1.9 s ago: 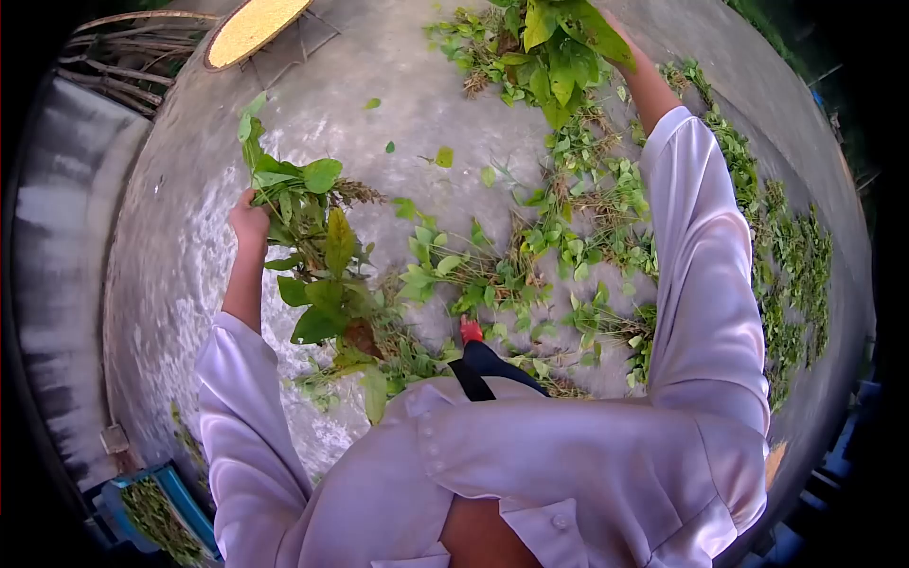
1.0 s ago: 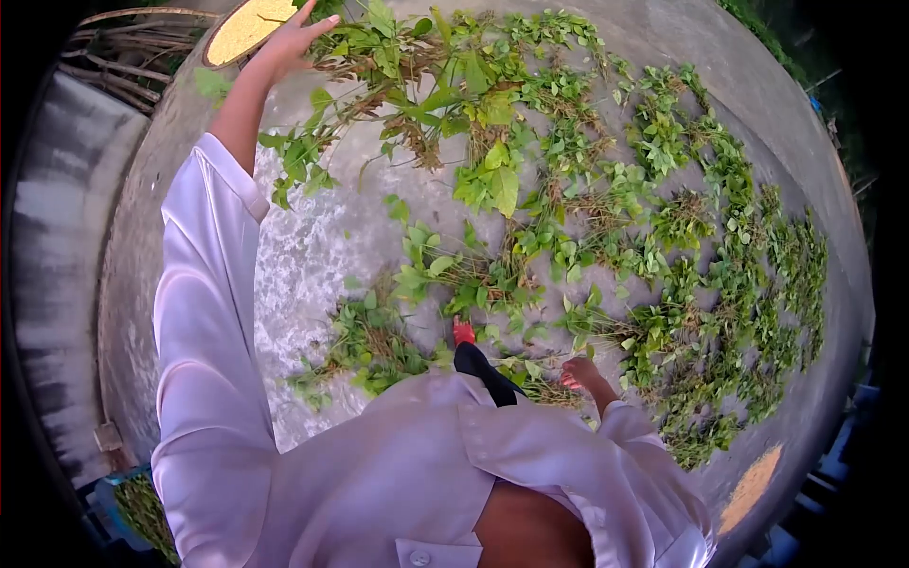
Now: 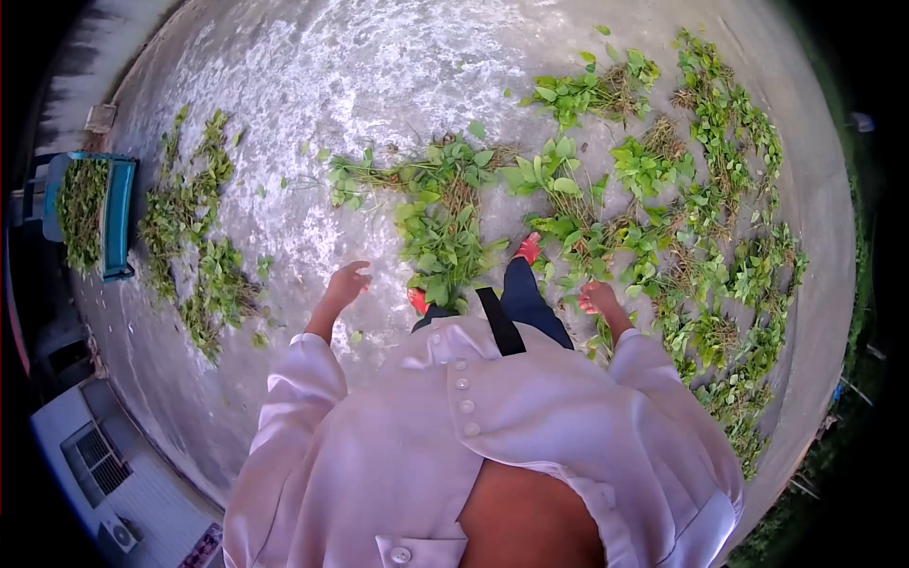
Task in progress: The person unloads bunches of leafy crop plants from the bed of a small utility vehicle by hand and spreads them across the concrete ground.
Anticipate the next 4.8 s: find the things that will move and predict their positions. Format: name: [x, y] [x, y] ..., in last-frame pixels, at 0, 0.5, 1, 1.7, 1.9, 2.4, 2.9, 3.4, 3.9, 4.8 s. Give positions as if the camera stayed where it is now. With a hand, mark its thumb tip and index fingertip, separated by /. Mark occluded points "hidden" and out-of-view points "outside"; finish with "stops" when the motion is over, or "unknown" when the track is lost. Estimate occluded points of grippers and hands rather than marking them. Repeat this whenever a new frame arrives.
left hand: [368, 280]/[367, 267] [310, 403]/[306, 395] [349, 455]/[349, 451] [263, 404]/[263, 399] [250, 414]/[251, 410] [267, 435]/[271, 434] [197, 430]/[199, 428] [183, 426]/[185, 425] [135, 395]/[136, 394] [105, 348]/[107, 347]
right hand: [583, 291]/[580, 290] [481, 298]/[480, 304] [326, 227]/[329, 225] [307, 279]/[311, 280] [241, 270]/[244, 270] [201, 333]/[202, 331] [175, 347]/[177, 345] [130, 358]/[132, 357] [117, 340]/[123, 339] [81, 295]/[89, 291]

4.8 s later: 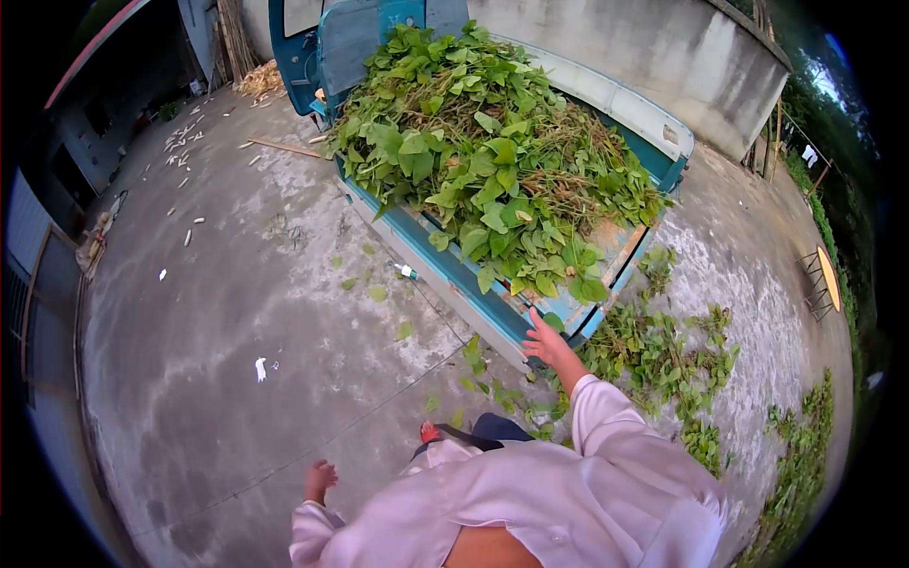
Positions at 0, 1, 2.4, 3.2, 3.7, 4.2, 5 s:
large bunch of leafy bean plants: [490, 199] [461, 145] [470, 176] [498, 244] [574, 349] [673, 534] hidden
left hand: [332, 466]/[328, 461] [435, 134]/[405, 125] [440, 175]/[433, 172] [470, 231]/[471, 244] [515, 310]/[522, 327] [671, 515]/[668, 524] unknown
right hand: [535, 313]/[535, 324] [491, 187]/[495, 194] [476, 211]/[486, 213] [468, 257]/[472, 262] [535, 358]/[539, 360] [652, 544]/[651, 545] unknown

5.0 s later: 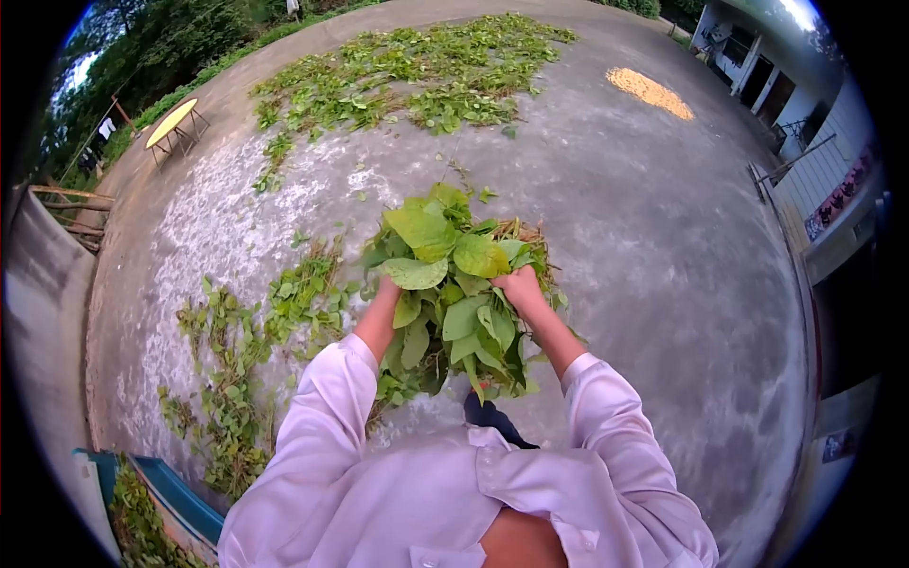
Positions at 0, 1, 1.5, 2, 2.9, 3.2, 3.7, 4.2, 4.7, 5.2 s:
large bunch of leafy bean plants: [452, 291] [564, 90] [604, 75] [604, 46] [585, 19] [586, 21] [581, 33] [582, 9] [588, 43] [586, 8]
small bunch of leafy bean plants: hidden hidden [512, 50] [492, 58] [521, 46] [517, 39] [523, 32] stops
left hand: [411, 259]/[424, 263] [508, 59]/[510, 63] [505, 43]/[504, 44] [486, 51]/[487, 55] [512, 39]/[514, 43] [508, 31]/[510, 35] [516, 25]/[517, 29] [526, 25]/[526, 28] stops
right hand: [492, 276]/[495, 274] [604, 81]/[602, 87] [621, 60]/[620, 65] [617, 33]/[617, 37] [597, 2]/[599, 4] [599, 5]/[602, 7] [591, 19]/[591, 22] [591, 4]/[590, 7] [594, 39]/[595, 41] outside/[591, 1]

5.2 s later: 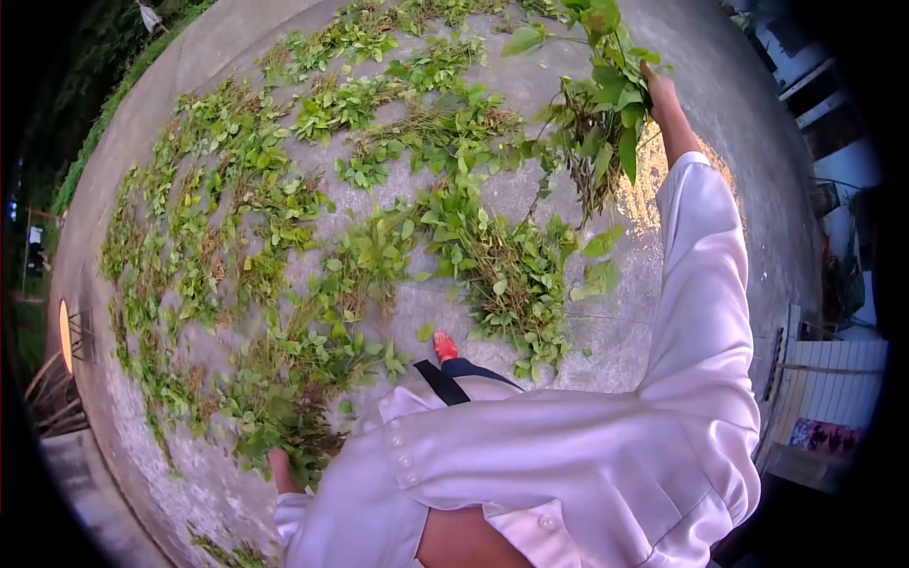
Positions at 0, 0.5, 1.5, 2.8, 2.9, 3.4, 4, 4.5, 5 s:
large bunch of leafy bean plants: [599, 99] [544, 59] hidden hidden hidden hidden hidden hidden hidden
small bunch of leafy bean plants: [295, 419] [305, 368] [483, 190] hidden hidden hidden hidden hidden hidden
left hand: [282, 437]/[283, 443] [307, 381]/[299, 382] [371, 292]/[360, 267] outside outside outside outside outside outside
right hand: [642, 59]/[633, 71] [512, 165]/[519, 173] [506, 145]/[496, 157] [353, 448]/[360, 448] [334, 473]/[339, 472] outside/[306, 567] outside outside outside

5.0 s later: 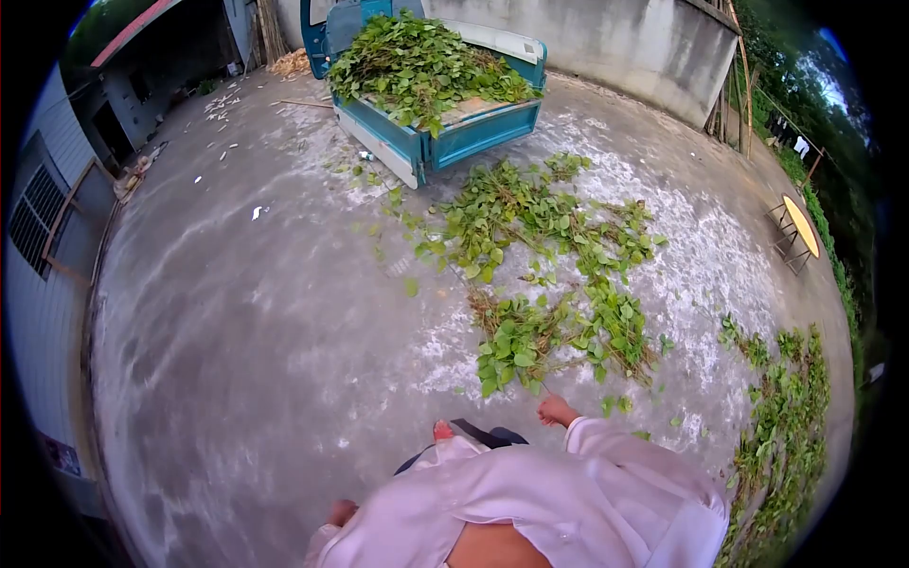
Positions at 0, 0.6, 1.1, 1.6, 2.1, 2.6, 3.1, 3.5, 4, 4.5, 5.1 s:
bunch of leafy bean plants with brown pods: hidden hidden hidden [492, 79] [492, 79] [492, 79] [490, 76] [490, 78] [500, 69] [570, 84] [642, 108]
left hand: [355, 503]/[353, 498] [348, 281]/[349, 281] [358, 198]/[359, 201] [445, 108]/[441, 110] [470, 83]/[466, 88] [483, 64]/[476, 75] [483, 65]/[477, 76] [482, 71]/[478, 77] [491, 73]/[490, 77] [563, 85]/[566, 88] [630, 101]/[634, 107]
right hand: [539, 411]/[540, 416] [508, 269]/[510, 272] [504, 219]/[505, 221] [547, 180]/[546, 181] [559, 120]/[561, 122] [517, 71]/[524, 68] [503, 77]/[514, 74] [500, 79]/[506, 80] [519, 73]/[520, 74] [589, 89]/[590, 89] [656, 112]/[656, 112]

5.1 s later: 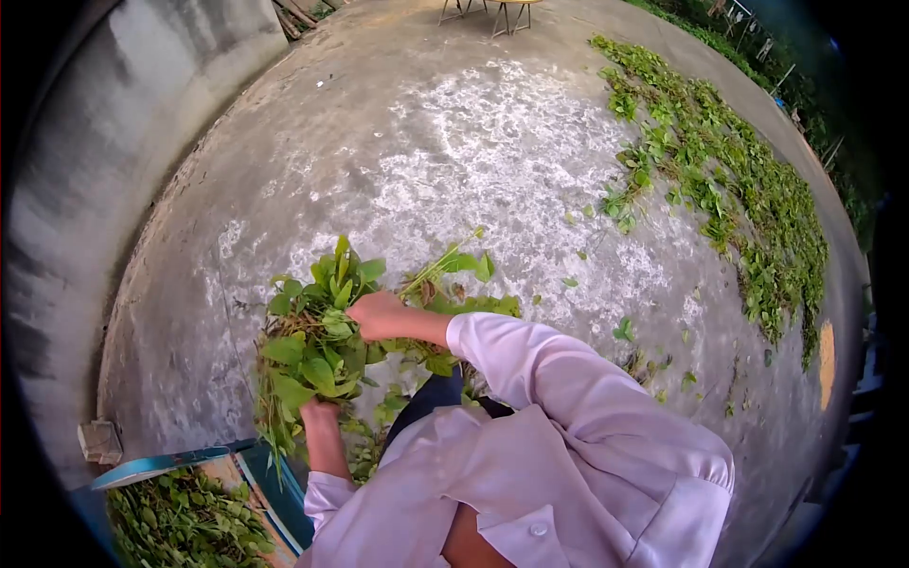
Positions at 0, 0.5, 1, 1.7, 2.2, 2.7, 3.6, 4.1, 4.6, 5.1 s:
bunch of leafy bean plants with brown pods: [324, 338] [513, 119] [587, 52] outside [612, 12] [613, 38] [590, 41] hidden hidden hidden
left hand: [297, 368]/[314, 356] [440, 118]/[440, 123] [524, 43]/[524, 47] [511, 6]/[512, 8] [512, 49]/[511, 50] [527, 50]/[526, 52] [514, 74]/[505, 75] [486, 149]/[484, 162] [461, 194]/[457, 205] [310, 276]/[308, 289]
right hand: [372, 333]/[365, 325] [558, 127]/[565, 117] [627, 57]/[632, 52] outside [628, 14]/[634, 19] [625, 41]/[630, 46] [578, 78]/[580, 79] [490, 67]/[493, 68] [384, 96]/[388, 95] [244, 185]/[246, 187]

